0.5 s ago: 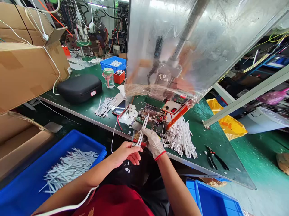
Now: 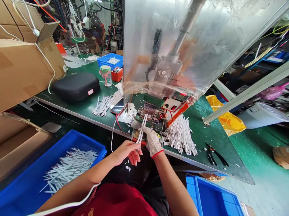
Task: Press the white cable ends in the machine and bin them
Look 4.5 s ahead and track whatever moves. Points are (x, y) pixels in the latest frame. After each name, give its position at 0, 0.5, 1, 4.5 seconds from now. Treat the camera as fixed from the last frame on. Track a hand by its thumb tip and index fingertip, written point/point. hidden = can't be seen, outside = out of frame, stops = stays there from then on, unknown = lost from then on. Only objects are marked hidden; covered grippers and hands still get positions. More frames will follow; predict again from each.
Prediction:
left hand: (142, 143)/(141, 155) (142, 143)/(142, 155) (143, 139)/(145, 153) (131, 153)/(125, 158)
right hand: (142, 126)/(141, 130) (142, 126)/(140, 129) (144, 117)/(141, 120) (208, 131)/(206, 135)

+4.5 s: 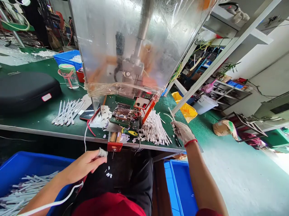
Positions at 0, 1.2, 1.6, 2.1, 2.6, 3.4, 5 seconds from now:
pair of white cables: (172, 118) (130, 140) (128, 139) (119, 133) (118, 133) (118, 134) hidden
left hand: (107, 157)/(101, 165) (124, 162)/(121, 166) (124, 159)/(120, 169) (119, 148)/(121, 153) (118, 144)/(119, 157) (119, 140)/(122, 154) unknown
right hand: (172, 121)/(171, 125) (127, 144)/(127, 150) (125, 145)/(125, 151) (119, 130)/(117, 135) (118, 127)/(116, 132) (119, 117)/(117, 122) unknown

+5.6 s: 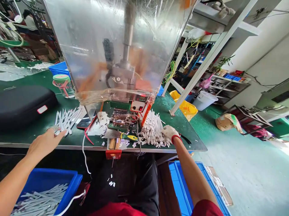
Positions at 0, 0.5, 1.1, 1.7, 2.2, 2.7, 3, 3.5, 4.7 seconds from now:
pair of white cables: hidden (168, 122) (133, 136) (125, 139) (115, 139) (115, 139) (115, 141) (115, 141) (118, 155)
left hand: (65, 132)/(54, 139) (91, 158)/(92, 160) (125, 158)/(124, 162) (122, 161)/(125, 165) (115, 153)/(119, 162) (116, 152)/(118, 165) (116, 151)/(119, 164) (116, 147)/(121, 162) (108, 174)/(105, 195)
right hand: (163, 132)/(163, 132) (166, 122)/(169, 126) (128, 140)/(130, 145) (121, 142)/(123, 148) (113, 135)/(115, 139) (115, 134)/(116, 137) (115, 133)/(115, 136) (116, 125)/(114, 128) (129, 131)/(128, 133)

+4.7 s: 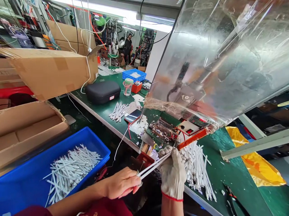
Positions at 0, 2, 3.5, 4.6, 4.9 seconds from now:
pair of white cables: hidden (217, 167) (153, 149) (153, 146) (154, 146)
left hand: (143, 176)/(134, 192) (121, 125)/(117, 127) (150, 163)/(149, 169) (153, 160)/(150, 173) (152, 160)/(149, 173)
right hand: (173, 148)/(169, 150) (215, 163)/(216, 169) (152, 144)/(152, 150) (155, 142)/(153, 145) (154, 141)/(152, 144)

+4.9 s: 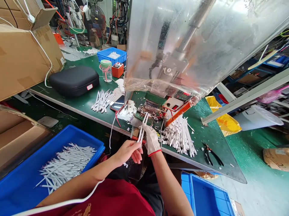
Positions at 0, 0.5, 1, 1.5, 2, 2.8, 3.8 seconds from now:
pair of white cables: (143, 128) (143, 130) (142, 131) (142, 131) (142, 153) (106, 136) hidden
yellow-green handled tool: (152, 132) (152, 132) (152, 132) (152, 132) (152, 132) (152, 128) (162, 121)
left hand: (143, 141)/(142, 153) (143, 142)/(143, 153) (145, 138)/(145, 153) (145, 139)/(145, 153) (127, 170)/(118, 186) (98, 156)/(98, 164) (94, 99)/(93, 98)
right hand: (143, 123)/(141, 127) (143, 124)/(142, 127) (145, 116)/(143, 120) (145, 117)/(143, 121) (173, 127)/(170, 131) (152, 134)/(152, 128) (162, 128)/(165, 127)

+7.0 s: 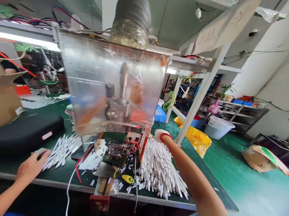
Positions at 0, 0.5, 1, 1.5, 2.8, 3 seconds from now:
pair of white cables: hidden (128, 192) (110, 211) (111, 197) (107, 177) (106, 179)
right hand: (154, 137)/(156, 137) (125, 188)/(126, 186) (104, 207)/(108, 214) (107, 192)/(111, 203) (109, 166)/(108, 172) (110, 166)/(108, 171)

